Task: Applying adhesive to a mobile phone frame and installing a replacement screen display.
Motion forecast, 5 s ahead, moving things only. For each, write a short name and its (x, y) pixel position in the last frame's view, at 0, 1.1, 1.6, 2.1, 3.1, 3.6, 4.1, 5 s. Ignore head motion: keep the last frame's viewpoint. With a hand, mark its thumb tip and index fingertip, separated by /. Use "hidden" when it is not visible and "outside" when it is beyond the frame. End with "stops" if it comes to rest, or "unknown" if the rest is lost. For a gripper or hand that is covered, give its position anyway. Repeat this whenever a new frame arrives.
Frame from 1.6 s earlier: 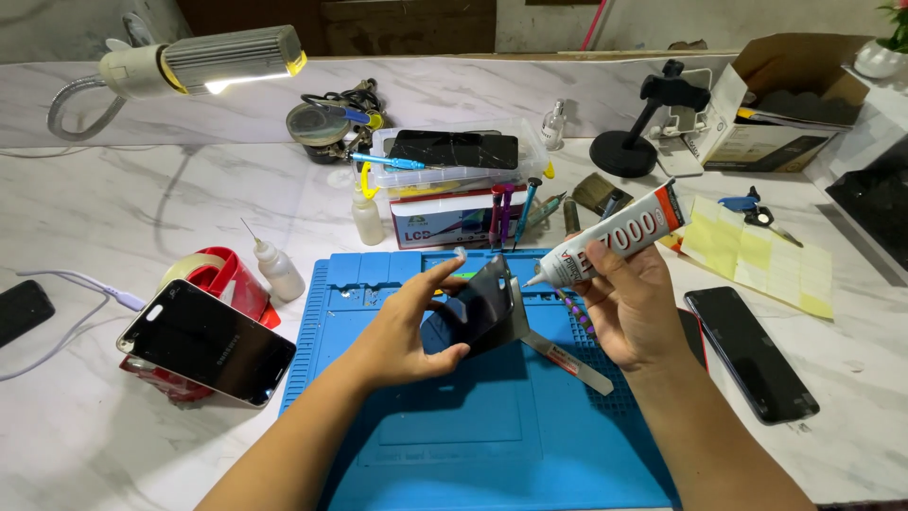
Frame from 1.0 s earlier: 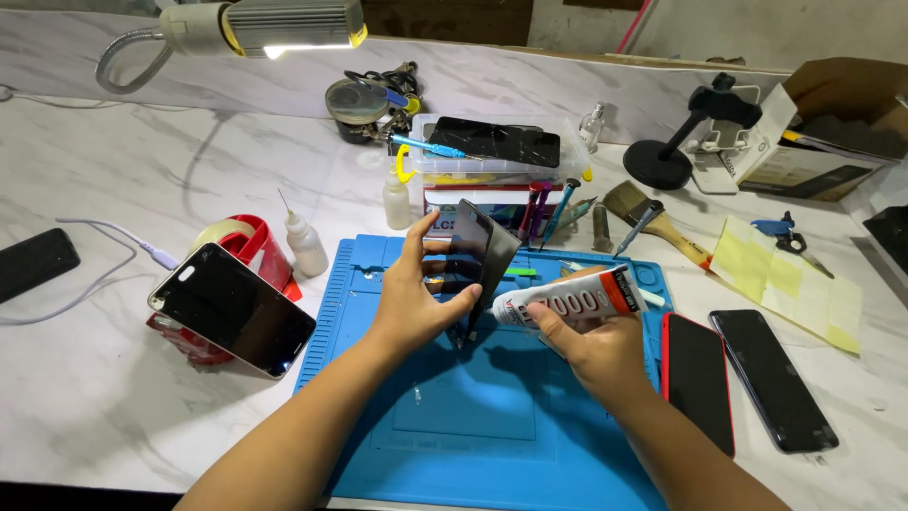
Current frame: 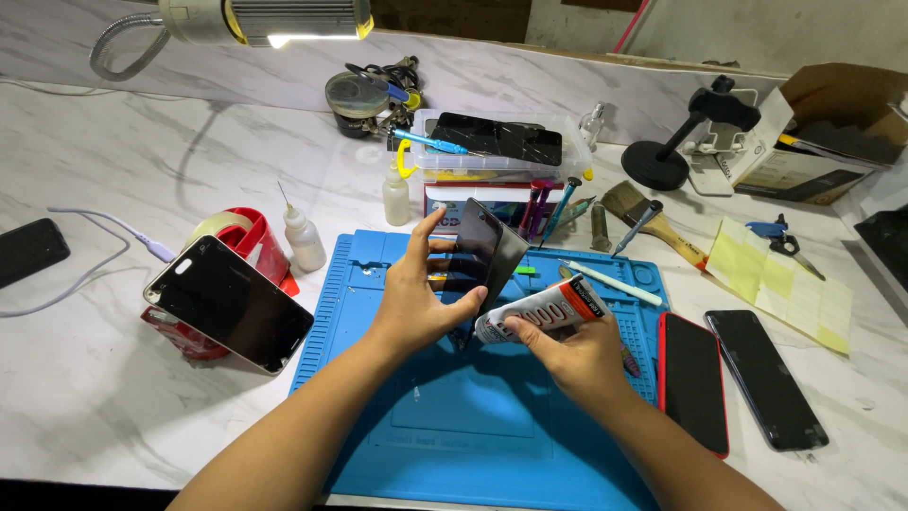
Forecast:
B-7000 glue tube: (541, 311) (569, 301) (581, 297) (623, 278) (637, 273) (645, 274) (646, 275) (652, 256)
black phone with loose cracked screen: (484, 267) (489, 271) (491, 271) (492, 272) (504, 285) (521, 306) (521, 313) (537, 347)
small white glue cap: hidden (448, 209) (455, 213) (458, 215) (479, 230) (495, 256) (501, 265) (514, 308)
left hand: (482, 294)/(442, 210) (488, 300)/(452, 214) (489, 306)/(458, 216) (490, 311)/(461, 218) (497, 331)/(482, 233) (503, 348)/(500, 258) (502, 355)/(501, 273) (501, 377)/(528, 310)
right hand: (511, 319)/(533, 304) (528, 303)/(552, 300) (540, 295)/(569, 295) (580, 283)/(617, 282) (589, 271)/(626, 273) (590, 277)/(633, 274) (610, 276)/(624, 279) (623, 260)/(638, 248)

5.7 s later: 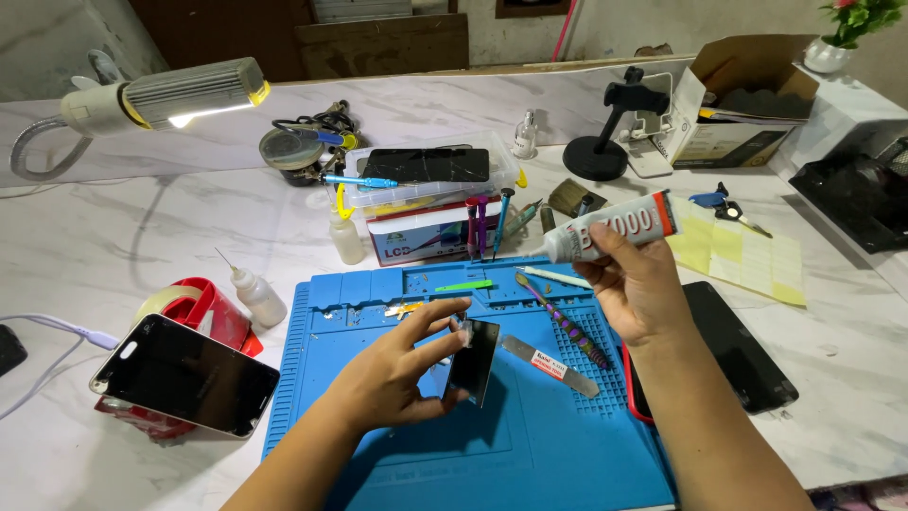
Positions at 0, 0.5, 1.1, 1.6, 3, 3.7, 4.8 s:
B-7000 glue tube: (611, 230) (572, 252) (568, 248) (565, 251) (575, 262) (582, 276) (563, 256)
black phone with loose cracked screen: (471, 362) (471, 337) (446, 298) (462, 314) (463, 301) (445, 295) (460, 305)
small white glue cap: (463, 331) (455, 319) (433, 301) (439, 314) (427, 303) (415, 298) (435, 309)
left hand: (466, 390)/(468, 338) (446, 331)/(458, 327) (421, 311)/(435, 311) (430, 323)/(441, 324) (407, 321)/(420, 310) (402, 304)/(407, 303) (424, 317)/(432, 319)
right hand: (597, 228)/(604, 222) (553, 257)/(559, 242) (545, 252)/(556, 240) (538, 254)/(564, 233) (554, 254)/(592, 239) (547, 286)/(583, 256) (539, 261)/(566, 232)

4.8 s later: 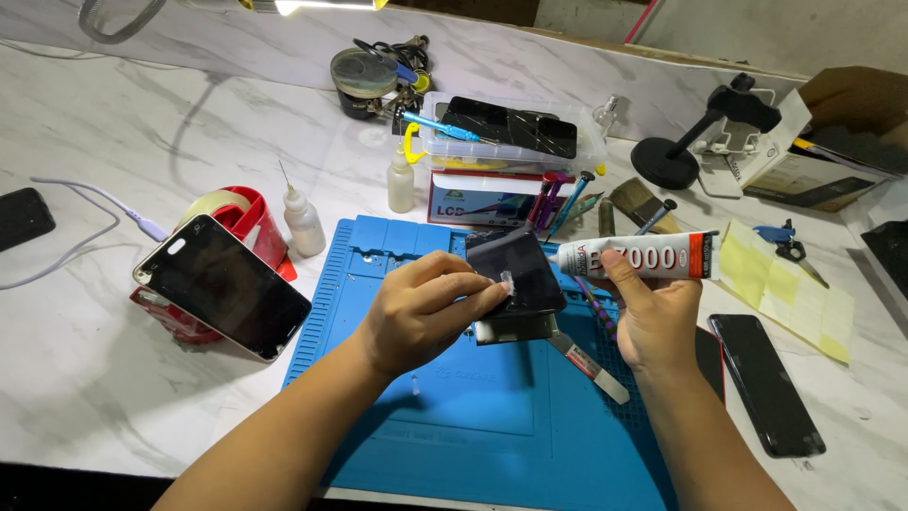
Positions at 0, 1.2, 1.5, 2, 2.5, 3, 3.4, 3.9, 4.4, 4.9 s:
B-7000 glue tube: (636, 258) (703, 243) (718, 241) (710, 245) (648, 255) (624, 258) (612, 267) stops
black phone with loose cracked screen: (514, 282) (511, 290) (527, 369) (515, 388) stops
small white glue cap: (506, 282) (513, 285) (561, 374) (490, 323) (462, 325) (495, 278) (506, 291) stops
left hand: (497, 289)/(506, 293) (499, 292)/(510, 288) (536, 375)/(565, 372) (492, 288)/(466, 297) (455, 327)/(483, 302) (495, 283)/(501, 274) (502, 292)/(507, 283) stops
right hand: (609, 258)/(644, 234) (676, 244)/(694, 234) (691, 238)/(707, 232) (678, 246)/(693, 235) (627, 255)/(638, 241) (614, 262)/(615, 246) (599, 268)/(602, 252) stops

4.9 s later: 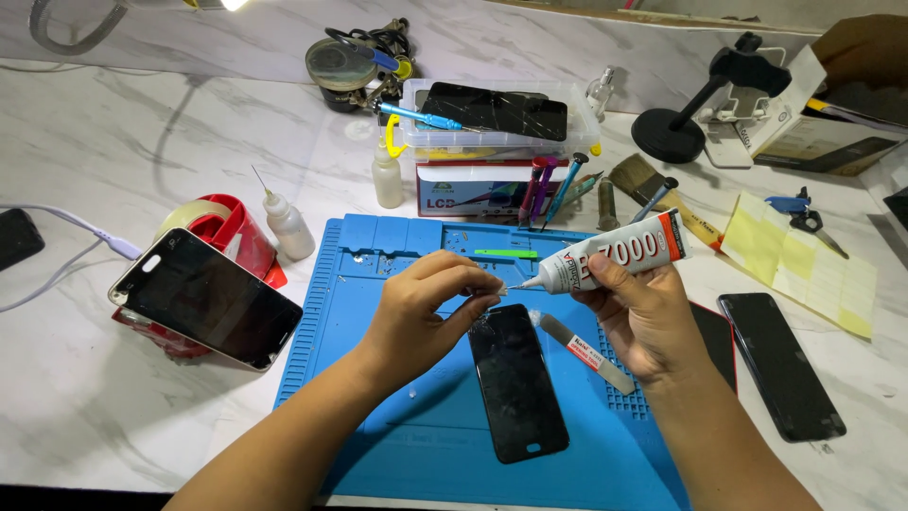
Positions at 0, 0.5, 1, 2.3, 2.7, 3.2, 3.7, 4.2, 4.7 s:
B-7000 glue tube: (611, 253) (612, 253) (614, 252) (613, 256) (589, 265) (594, 264) (589, 265) (592, 271) (602, 276)
small white glue cap: (499, 290) (499, 290) (501, 292) (494, 296) (492, 294) (508, 291) (508, 292) (524, 297) (536, 319)
left hand: (496, 292)/(499, 285) (496, 293)/(499, 286) (495, 292)/(500, 287) (494, 294)/(497, 289) (515, 325)/(483, 234) (495, 294)/(497, 262) (491, 289)/(507, 319) (508, 312)/(493, 308) (526, 351)/(506, 327)
right hand: (596, 258)/(602, 236) (595, 258)/(600, 237) (595, 258)/(602, 237) (592, 265)/(599, 240) (559, 281)/(576, 255) (575, 261)/(595, 247) (574, 259)/(597, 241) (597, 264)/(608, 242) (604, 260)/(618, 243)

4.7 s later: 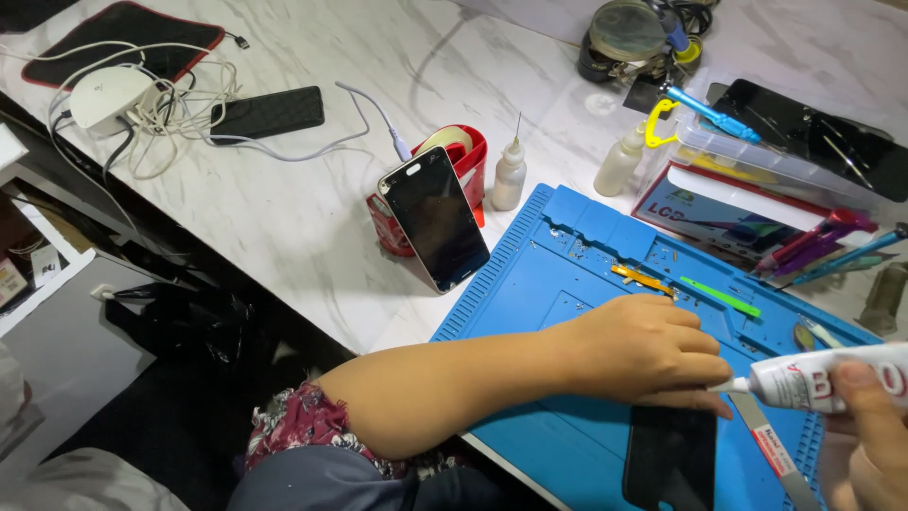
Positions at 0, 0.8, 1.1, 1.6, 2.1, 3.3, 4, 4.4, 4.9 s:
B-7000 glue tube: (843, 379) (831, 374) (845, 370) (835, 369) (800, 382) (793, 379) stops
silver-edged Samsung phone: (434, 219) (447, 257) (438, 268) (470, 296) (454, 299) (443, 251) (479, 332) (484, 352) (483, 358)
small white glue cap: (735, 385) (846, 481) (851, 479) (836, 474) (835, 478) (826, 473) stops
lavender charging cable: (365, 131) (365, 131) (311, 181) (321, 238) (318, 221) (339, 205) (316, 242) (290, 248) (291, 249)
left hand: (727, 417)/(706, 378) (425, 208)/(437, 213) (391, 281)/(413, 237) (455, 339)/(435, 277) (382, 338)/(369, 301) (367, 294)/(358, 286) (435, 396)/(416, 308) (416, 397)/(429, 346) (403, 394)/(412, 364)
right hand: (850, 360)/(880, 349) (811, 374)/(863, 329) (818, 371)/(881, 328) (810, 368)/(866, 330) (788, 372)/(828, 345) (499, 231)/(501, 204) (535, 362)/(517, 272) (542, 367)/(502, 295) (544, 376)/(500, 302)

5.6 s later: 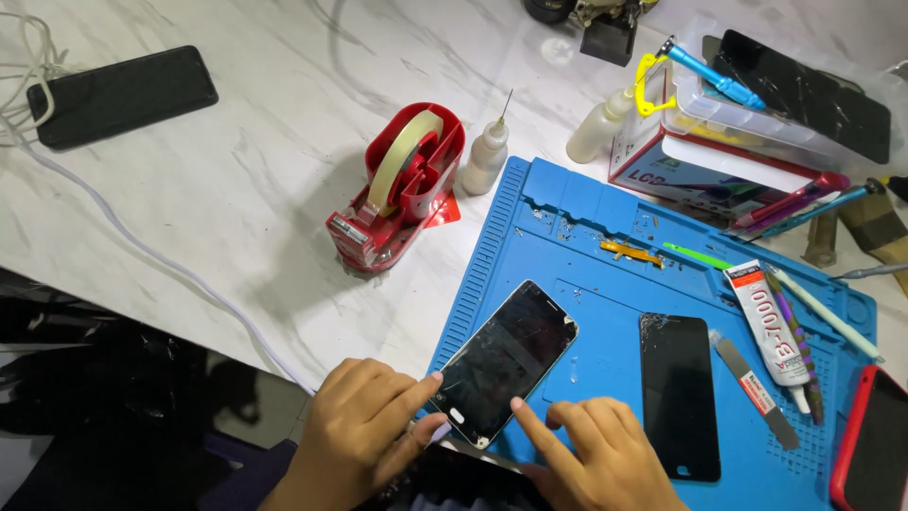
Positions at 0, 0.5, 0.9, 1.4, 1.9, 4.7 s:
left hand: (444, 414)/(438, 383) (447, 346)/(448, 321) (471, 376)/(471, 338) (488, 413)/(472, 368) (485, 422)/(486, 380) (504, 256)/(542, 256)
right hand: (518, 461)/(518, 401) (513, 435)/(518, 371) (574, 384)/(574, 338) (614, 386)/(624, 336) (627, 391)/(633, 337) unknown

